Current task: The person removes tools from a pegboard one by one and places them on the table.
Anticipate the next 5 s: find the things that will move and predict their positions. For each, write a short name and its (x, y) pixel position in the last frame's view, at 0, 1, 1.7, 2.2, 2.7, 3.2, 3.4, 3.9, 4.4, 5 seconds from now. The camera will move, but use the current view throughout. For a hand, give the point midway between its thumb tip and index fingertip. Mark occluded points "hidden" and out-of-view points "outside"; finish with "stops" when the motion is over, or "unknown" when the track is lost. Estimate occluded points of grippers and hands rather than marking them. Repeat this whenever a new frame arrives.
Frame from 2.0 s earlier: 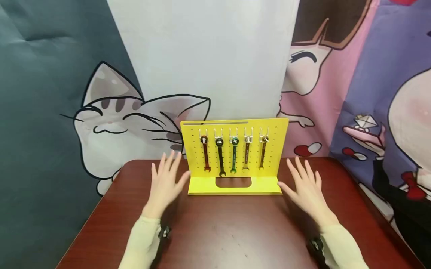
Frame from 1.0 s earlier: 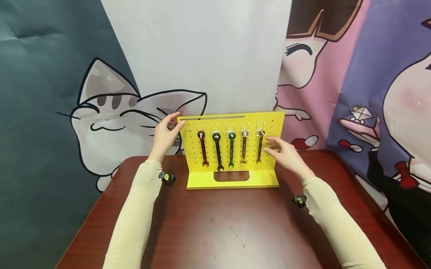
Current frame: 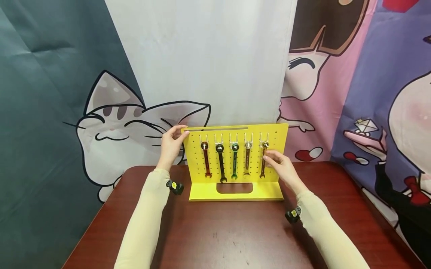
gold wrench: (263, 160) (274, 162) (304, 175) (297, 189) (292, 192) (291, 195) stops
right hand: (264, 156) (275, 158) (303, 168) (295, 182) (290, 185) (289, 190) stops

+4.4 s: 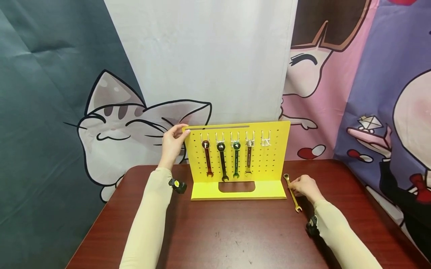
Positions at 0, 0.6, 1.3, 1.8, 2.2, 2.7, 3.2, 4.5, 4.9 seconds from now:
silver wrench: (249, 158) (249, 158) (249, 158) (249, 158) (249, 158) (249, 158) (249, 160) (257, 159) (273, 152)
right hand: (290, 189) (291, 190) (288, 175) (276, 163) (262, 159) (251, 156) (247, 156) (256, 154) (274, 144)

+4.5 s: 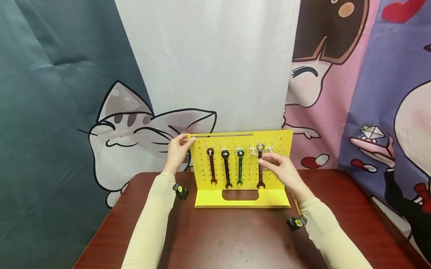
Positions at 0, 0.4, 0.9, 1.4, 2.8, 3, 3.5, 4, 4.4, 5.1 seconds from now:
silver wrench: (261, 166) (276, 159) (303, 152) (312, 163) (309, 195) (308, 196) (305, 199) stops
right hand: (259, 161) (276, 151) (304, 144) (312, 153) (306, 183) (305, 185) (302, 191) (302, 193) stops

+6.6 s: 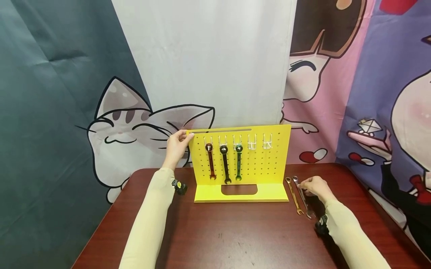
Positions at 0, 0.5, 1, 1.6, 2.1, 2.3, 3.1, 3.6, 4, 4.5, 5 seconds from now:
right hand: (301, 188) (300, 178) (285, 172) (267, 167) (256, 162) (251, 160) (240, 158) (239, 159) (239, 159) (239, 161) (245, 157)

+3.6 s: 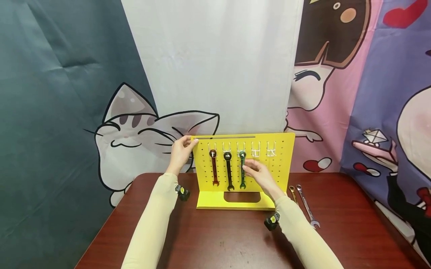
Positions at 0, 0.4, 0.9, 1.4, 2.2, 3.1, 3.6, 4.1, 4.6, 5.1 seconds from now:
green wrench: (242, 170) (243, 170) (243, 172) (249, 169) (287, 160) (322, 178) (325, 191) (320, 200) (318, 203) (317, 204)
right hand: (242, 165) (242, 165) (243, 167) (249, 164) (287, 154) (322, 167) (321, 179) (318, 190) (315, 193) (315, 196)

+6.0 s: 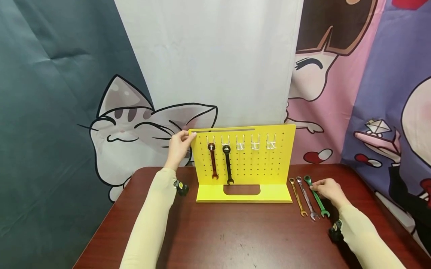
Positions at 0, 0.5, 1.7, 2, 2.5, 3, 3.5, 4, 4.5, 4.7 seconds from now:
right hand: (313, 189) (315, 190) (315, 191) (315, 189) (312, 180) (296, 172) (279, 166) (258, 165) (246, 165) (241, 165)

